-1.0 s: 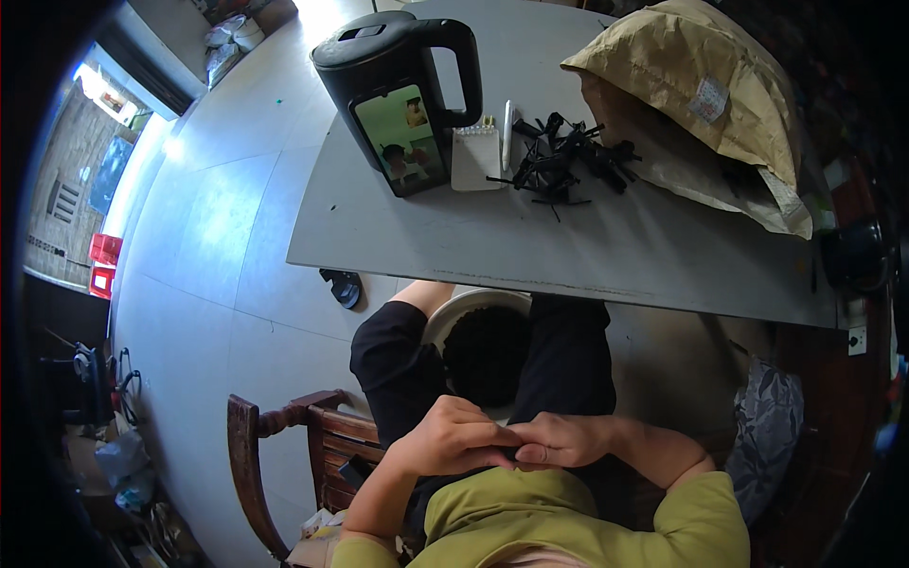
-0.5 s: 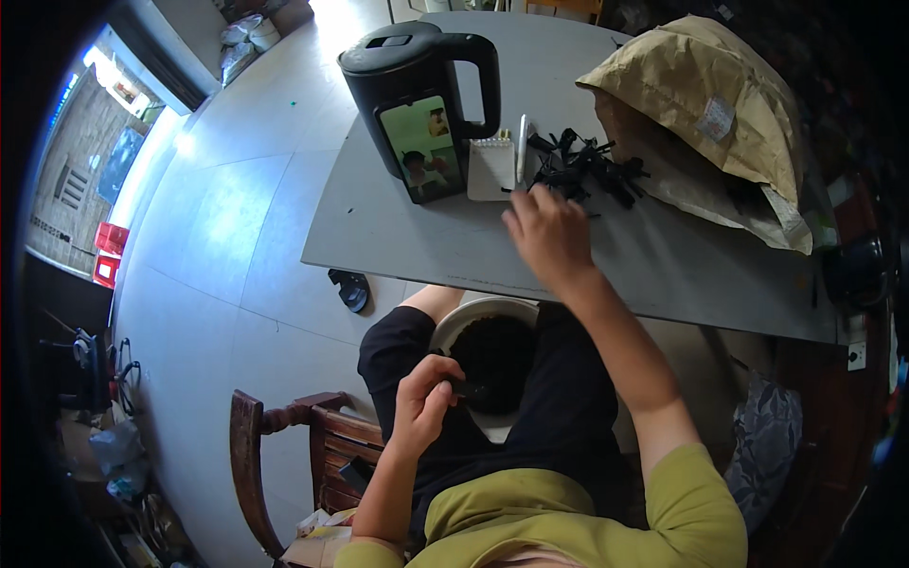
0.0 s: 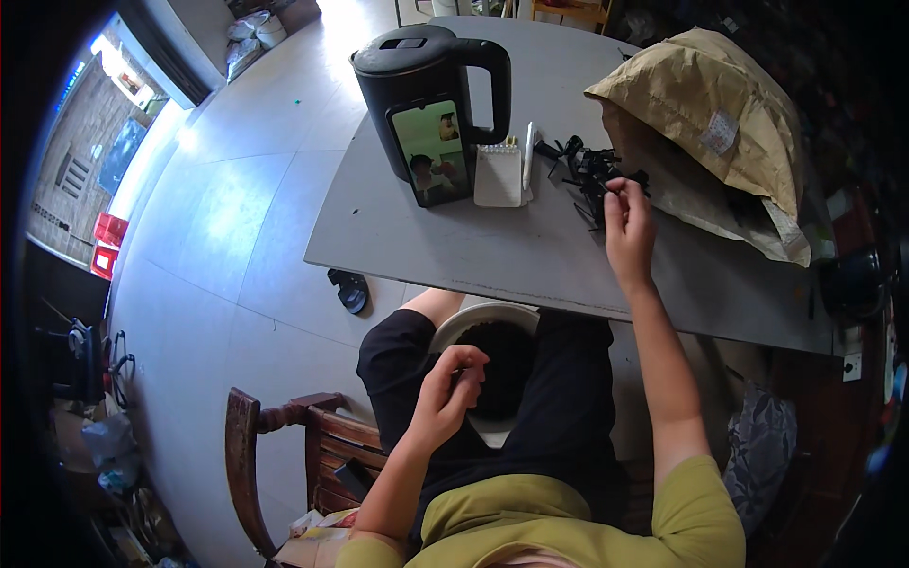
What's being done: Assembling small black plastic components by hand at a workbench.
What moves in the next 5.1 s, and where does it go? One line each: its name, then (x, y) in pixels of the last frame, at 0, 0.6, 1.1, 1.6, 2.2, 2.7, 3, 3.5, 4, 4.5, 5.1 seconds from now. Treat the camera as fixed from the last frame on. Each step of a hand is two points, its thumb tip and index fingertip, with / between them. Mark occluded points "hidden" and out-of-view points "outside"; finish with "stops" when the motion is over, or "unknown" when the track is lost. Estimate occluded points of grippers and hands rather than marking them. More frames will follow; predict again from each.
pile of black plastic parts: (596, 177) (601, 202) stops
small black plastic clip: hidden (507, 361) (493, 394) (517, 423) hidden hidden hidden hidden hidden hidden hidden
small black plastic clip: hidden hidden hidden hidden hidden (552, 263) hidden hidden hidden hidden (470, 365)
left hand: (476, 371)/(481, 358) (506, 385)/(502, 369) (486, 381)/(494, 377) (527, 441)/(518, 411) (516, 432)/(519, 411) (496, 374)/(490, 355) (510, 383)/(509, 380) (410, 395)/(412, 398) (406, 393)/(414, 402) (400, 396)/(408, 405) (463, 399)/(457, 369)
right hand: (605, 196)/(605, 192) (510, 369)/(488, 353) (493, 402)/(494, 369) (530, 407)/(522, 412) (540, 383)/(539, 357) (567, 273)/(565, 266) (537, 368)/(531, 381) (558, 365)/(557, 371) (475, 414)/(468, 400) (477, 424)/(474, 414) (487, 369)/(472, 376)

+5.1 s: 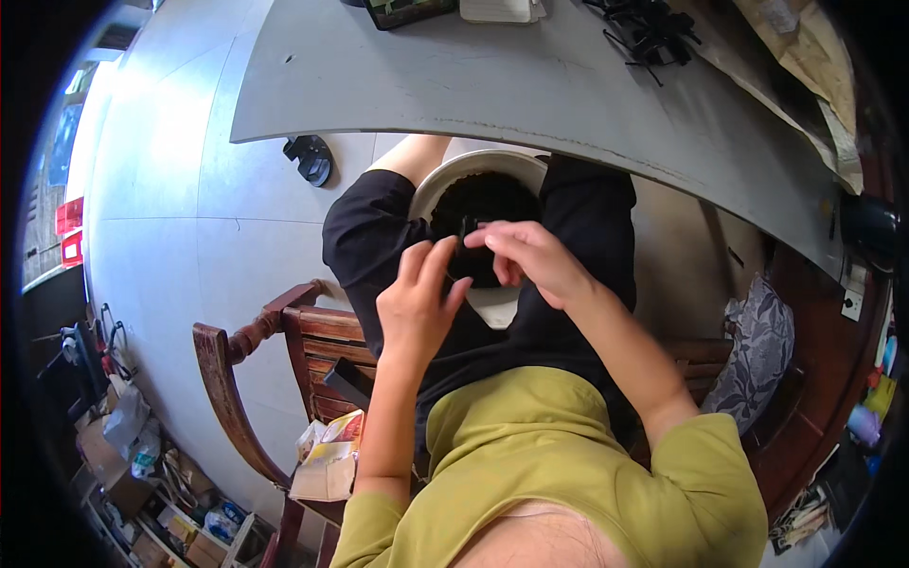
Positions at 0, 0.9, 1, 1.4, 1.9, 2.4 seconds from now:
small black plastic clip: (464, 233) (550, 329) (531, 315) (523, 308) (541, 332) hidden
small black plastic housing: hidden (506, 319) (505, 314) (515, 310) (526, 342) hidden
left hand: (459, 278)/(449, 241) (497, 322)/(516, 295) (503, 320)/(520, 290) (514, 316)/(535, 274) (526, 355)/(528, 322) (519, 413)/(523, 387)
right hand: (488, 237)/(468, 246) (582, 346)/(541, 304) (550, 336)/(532, 299) (530, 298)/(528, 291) (555, 308)/(528, 318) (534, 407)/(518, 409)

